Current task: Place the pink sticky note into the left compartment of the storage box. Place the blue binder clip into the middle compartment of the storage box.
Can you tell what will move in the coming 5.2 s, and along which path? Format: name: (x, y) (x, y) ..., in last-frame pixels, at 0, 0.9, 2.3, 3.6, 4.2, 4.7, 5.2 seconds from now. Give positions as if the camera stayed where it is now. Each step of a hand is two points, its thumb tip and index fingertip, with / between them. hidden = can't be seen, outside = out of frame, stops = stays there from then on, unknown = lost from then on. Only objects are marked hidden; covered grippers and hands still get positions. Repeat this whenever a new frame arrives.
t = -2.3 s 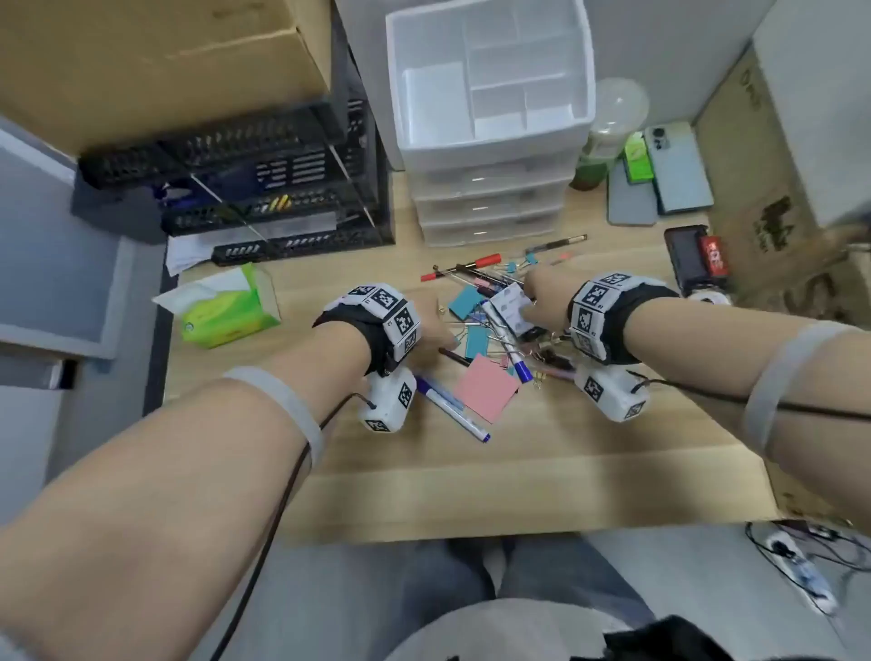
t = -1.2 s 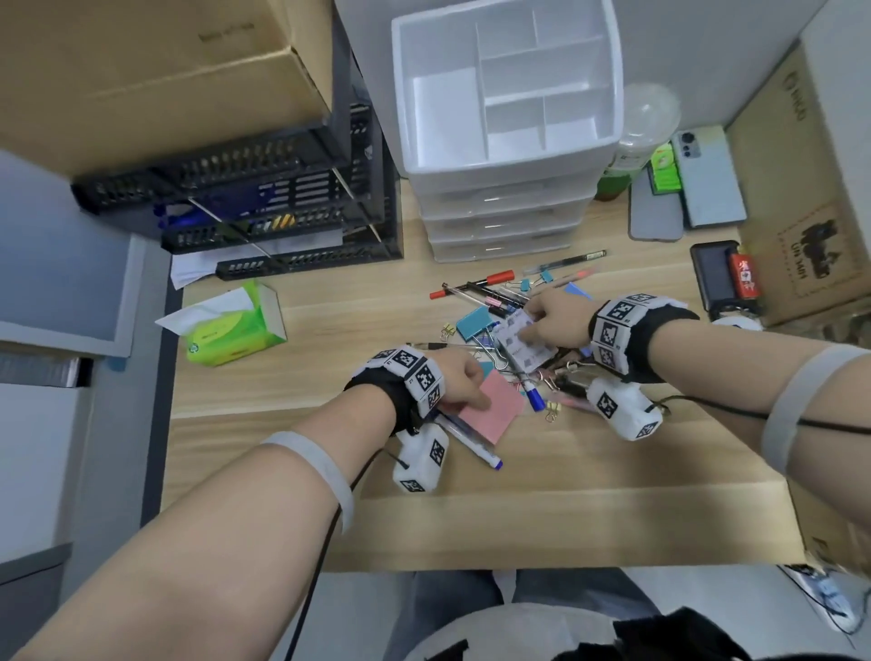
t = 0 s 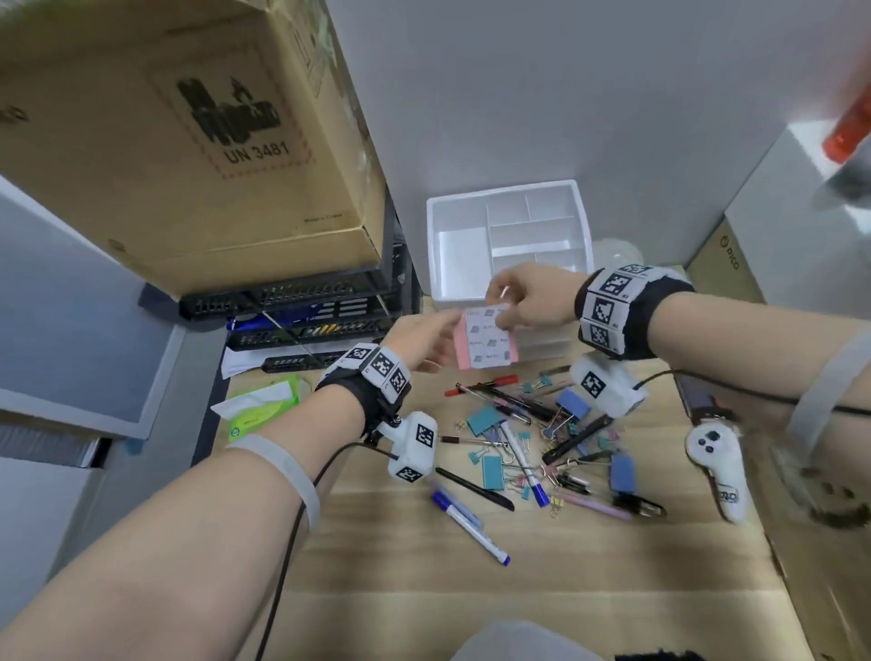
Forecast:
pink sticky note pad: (465, 341) (446, 250) (465, 249) stops
white patterned note pad: (489, 337) (463, 253) stops
large teal binder clip: (493, 473) (493, 473) (493, 473) hidden (481, 437) (468, 451) (489, 448)
left hand: (460, 310)/(457, 335) (441, 292)/(436, 297) (448, 511)/(452, 489) (471, 447)/(497, 405) (471, 455)/(480, 429) (473, 468)/(476, 448) (478, 437)/(483, 450)
right hand: (498, 320)/(493, 313) (479, 224)/(470, 215) (562, 493)/(561, 489) (569, 433)/(575, 424) (577, 436)/(552, 408) (574, 436)/(558, 421) (569, 416)/(559, 407)

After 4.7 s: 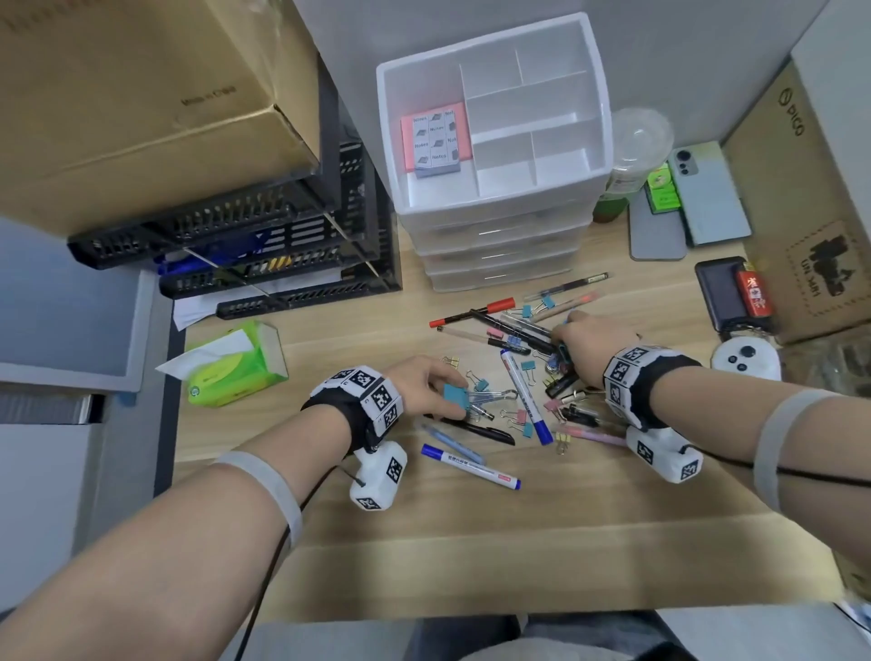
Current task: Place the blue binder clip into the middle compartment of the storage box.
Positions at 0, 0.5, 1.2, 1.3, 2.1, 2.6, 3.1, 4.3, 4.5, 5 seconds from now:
large blue binder clip: hidden hidden (494, 370) (495, 372) (487, 401) (481, 412) (500, 361) (488, 105) (489, 105) hidden
large blue binder clip: (638, 402) (638, 402) (638, 402) (638, 402) (638, 402) (633, 405) (594, 354) (524, 62) (519, 62) (499, 85)
large teal binder clip: hidden hidden hidden hidden hidden hidden (606, 324) (554, 37) (555, 37) (535, 62)
large teal binder clip: (456, 398) (479, 393) (463, 378) (464, 377) hidden hidden hidden hidden hidden hidden
left hand: (465, 412)/(468, 387) (468, 378)/(475, 392) (483, 350)/(487, 371) (493, 346)/(496, 370) (495, 397)/(493, 391) (490, 407)/(491, 402) (504, 351)/(498, 353) (481, 71)/(495, 71) (485, 72)/(502, 64) (462, 101)/(495, 78)
right hand: (581, 363)/(561, 348) (575, 343)/(563, 333) (509, 347)/(520, 349) (510, 345)/(518, 349) (668, 381)/(669, 378) (636, 408)/(632, 375) (577, 371)/(578, 330) (524, 58)/(529, 46) (531, 63)/(528, 52) (516, 83)/(519, 80)

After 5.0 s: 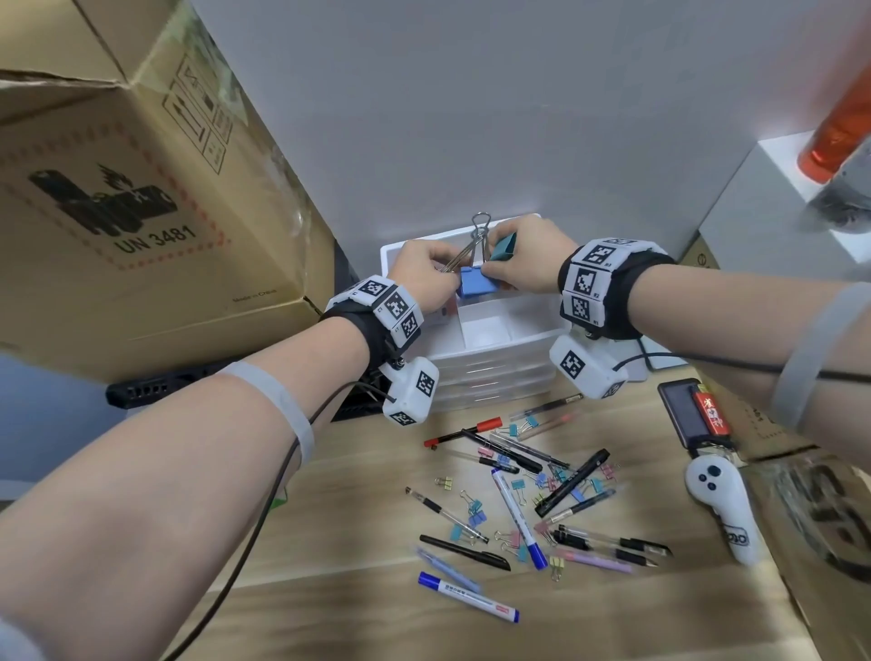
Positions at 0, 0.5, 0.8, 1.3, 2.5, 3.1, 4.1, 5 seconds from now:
large teal binder clip: (504, 247) (494, 253) (491, 248) (492, 255) (470, 312) (527, 270) (527, 264) (526, 283)
left hand: (449, 279)/(473, 266) (459, 265)/(468, 253) (457, 255)/(463, 248) (458, 249)/(442, 251) (485, 292)/(487, 293) (490, 261)/(487, 219) (489, 254)/(478, 252) (482, 251)/(486, 253)
right hand: (490, 268)/(492, 264) (494, 272)/(487, 268) (483, 263)/(474, 248) (490, 278)/(484, 250) (490, 248)/(484, 245) (539, 214)/(532, 219) (521, 206)/(515, 209) (520, 239)/(515, 227)

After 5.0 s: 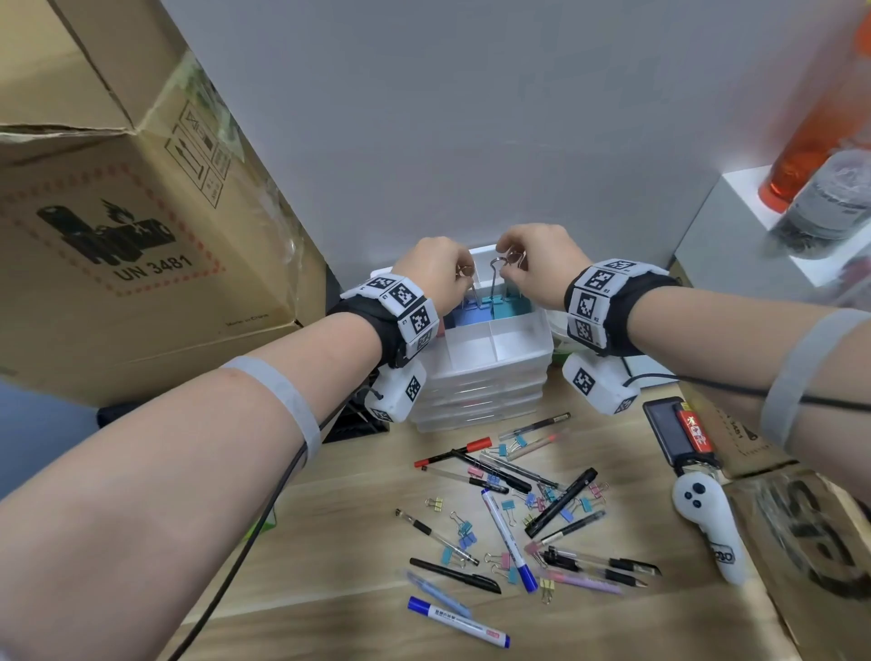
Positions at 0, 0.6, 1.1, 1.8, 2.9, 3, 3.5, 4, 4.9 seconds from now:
left hand: (467, 275)/(472, 277) (474, 267)/(474, 270) (472, 266)/(469, 270) (470, 271)/(465, 276) (465, 289)/(473, 297) (464, 297)/(466, 295) (461, 287)/(460, 272) (460, 294)/(452, 264) (435, 407)/(428, 417)
right hand: (504, 264)/(498, 253) (496, 260)/(490, 247) (508, 259)/(497, 246) (513, 258)/(503, 245) (510, 267)/(499, 247) (510, 267)/(498, 247) (512, 249)/(500, 251) (509, 260)/(498, 260) (487, 381)/(481, 380)

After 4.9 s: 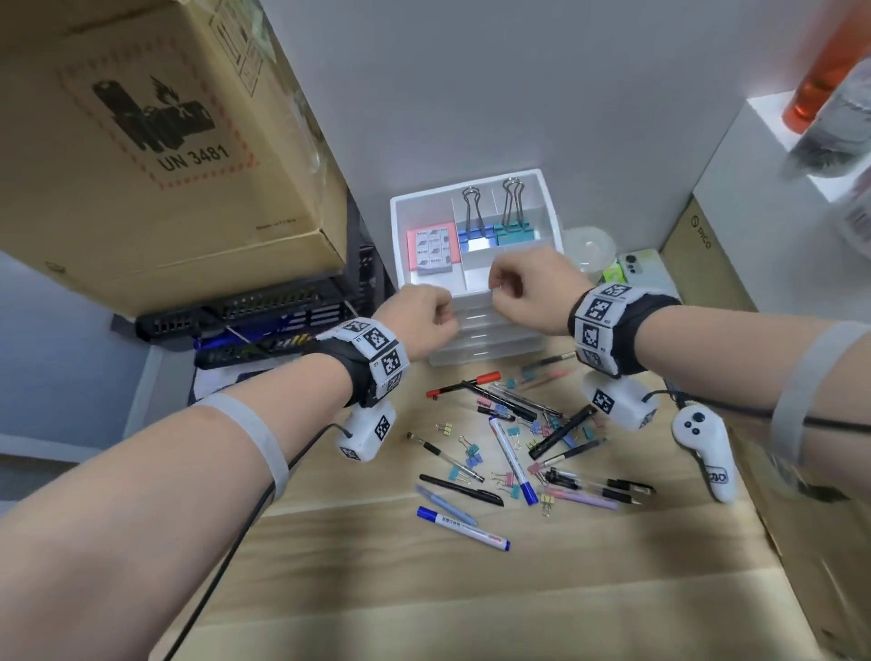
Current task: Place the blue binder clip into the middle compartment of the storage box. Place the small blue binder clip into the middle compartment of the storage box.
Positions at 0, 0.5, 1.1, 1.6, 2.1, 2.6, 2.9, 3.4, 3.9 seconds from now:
bunch of small blue binder clips: hidden hidden hidden (449, 430) (455, 453) (460, 475) (459, 474) hidden hidden
left hand: (450, 322)/(442, 330) (428, 478)/(429, 479) (460, 449)/(480, 438) (454, 439)/(449, 426) (439, 444)/(444, 457) (457, 471)/(465, 464) (456, 477)/(451, 473) (467, 415)/(455, 438) (486, 379)/(495, 387)
right hand: (500, 293)/(495, 293) (560, 448)/(550, 443) (556, 454)/(556, 459) (513, 492)/(510, 480) (512, 470)/(513, 473) (537, 429)/(529, 426) (506, 432)/(510, 427) (531, 397)/(528, 410) (545, 366)/(538, 374)

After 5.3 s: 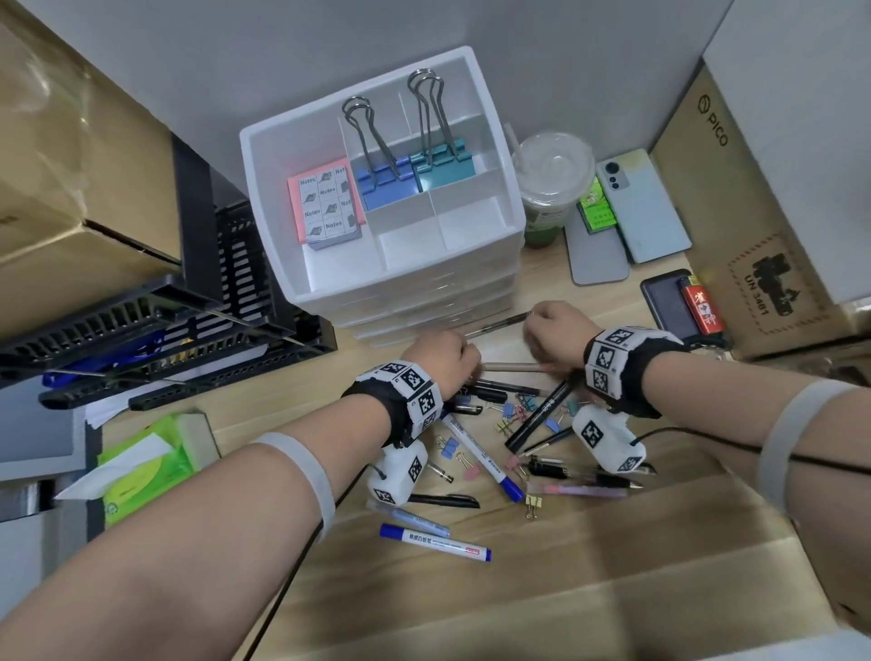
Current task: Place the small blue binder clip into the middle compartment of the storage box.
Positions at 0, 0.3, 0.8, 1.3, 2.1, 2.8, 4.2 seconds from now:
bunch of small blue binder clips: hidden hidden hidden (532, 404) (517, 399) (502, 395) (523, 418)
left hand: (474, 345)/(466, 370) (493, 370)/(470, 380) (517, 379)/(513, 388) (533, 414)/(520, 406) (525, 392)/(523, 398) (506, 372)/(492, 388) (536, 386)/(538, 410)
right hand: (530, 322)/(528, 339) (560, 339)/(541, 337) (597, 380)/(584, 395) (570, 410)/(567, 394) (561, 417)/(569, 409) (529, 389)/(535, 402) (517, 378)/(498, 388)

